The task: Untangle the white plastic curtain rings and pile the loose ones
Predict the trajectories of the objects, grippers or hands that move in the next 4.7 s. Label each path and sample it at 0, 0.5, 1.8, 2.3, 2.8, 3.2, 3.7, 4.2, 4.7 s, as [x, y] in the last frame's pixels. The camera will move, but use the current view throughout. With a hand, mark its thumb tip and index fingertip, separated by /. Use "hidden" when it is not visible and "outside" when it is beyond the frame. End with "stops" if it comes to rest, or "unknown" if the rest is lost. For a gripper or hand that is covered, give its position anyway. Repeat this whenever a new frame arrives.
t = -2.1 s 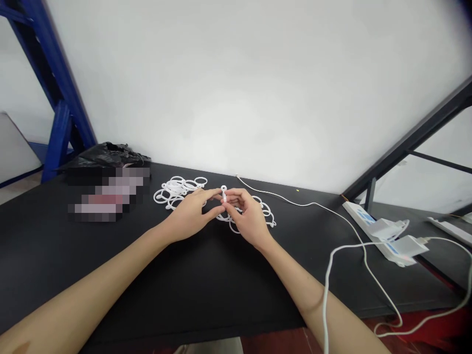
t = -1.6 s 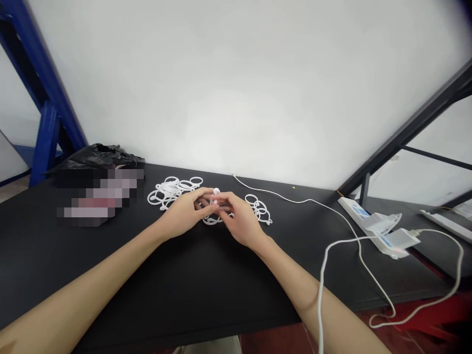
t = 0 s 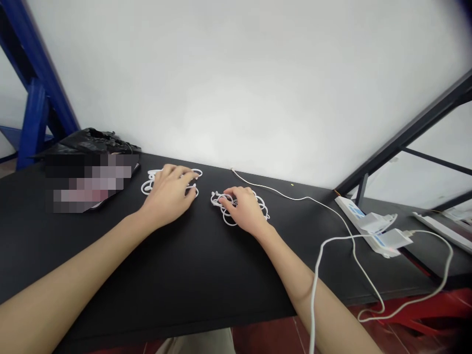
white plastic curtain ring: [219, 199] [212, 204] [212, 197] [210, 196] [193, 194] hidden hidden hidden hidden
left hand: [195, 186]/[199, 176] [211, 205]/[210, 210] [217, 204]/[222, 196] [215, 201]/[219, 189] [203, 199]/[216, 185] [216, 208]/[218, 202] [213, 204]/[216, 195] [205, 195]/[211, 186] [221, 221]/[220, 225]
right hand: [221, 198]/[224, 195] [233, 186]/[230, 186] [221, 190]/[219, 191] [221, 189]/[219, 188] [213, 198]/[212, 197] [217, 191]/[217, 197] [221, 188]/[219, 192] [235, 198]/[231, 200] [226, 194]/[227, 200]

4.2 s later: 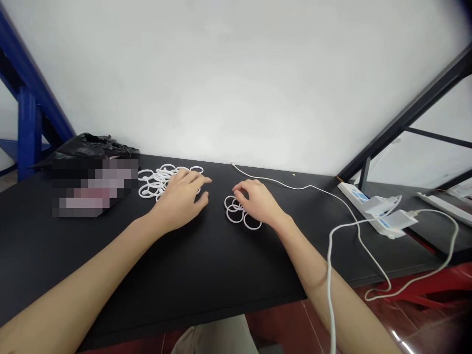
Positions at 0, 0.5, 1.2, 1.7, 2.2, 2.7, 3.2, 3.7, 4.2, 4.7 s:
white plastic curtain ring: [232, 203] [228, 202] [222, 192] [194, 176] hidden hidden hidden hidden hidden hidden
white plastic curtain ring: hidden hidden [231, 199] [231, 199] [228, 201] [222, 200] [221, 199] [222, 190] stops
left hand: [208, 190]/[212, 181] [225, 215]/[224, 219] [221, 196]/[212, 203] [197, 181]/[195, 181] [223, 209]/[225, 202] [216, 202]/[216, 208] [212, 198]/[213, 207] [214, 189]/[215, 194] [222, 194]/[218, 204] [224, 201]/[220, 207]
right hand: [237, 191]/[234, 193] [228, 188]/[229, 194] [224, 184]/[222, 189] [238, 178]/[235, 184] [227, 193]/[225, 194] [223, 192]/[222, 194] [231, 176]/[231, 198] [225, 181]/[219, 184] [225, 180]/[222, 187] [223, 183]/[222, 189]

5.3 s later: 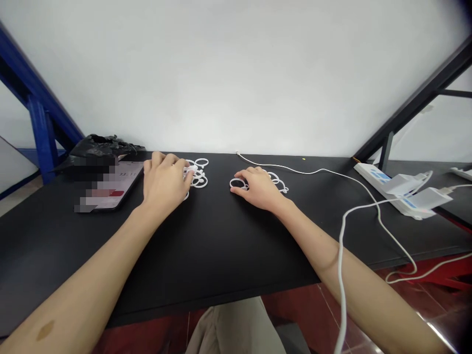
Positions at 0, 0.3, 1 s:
white plastic curtain ring: [237, 184] [227, 179] [225, 187]
left hand: [194, 170]/[190, 169] [222, 192]/[223, 192] [223, 193]/[221, 203]
right hand: [232, 190]/[235, 178] [220, 190]/[222, 172] [226, 175]/[224, 181]

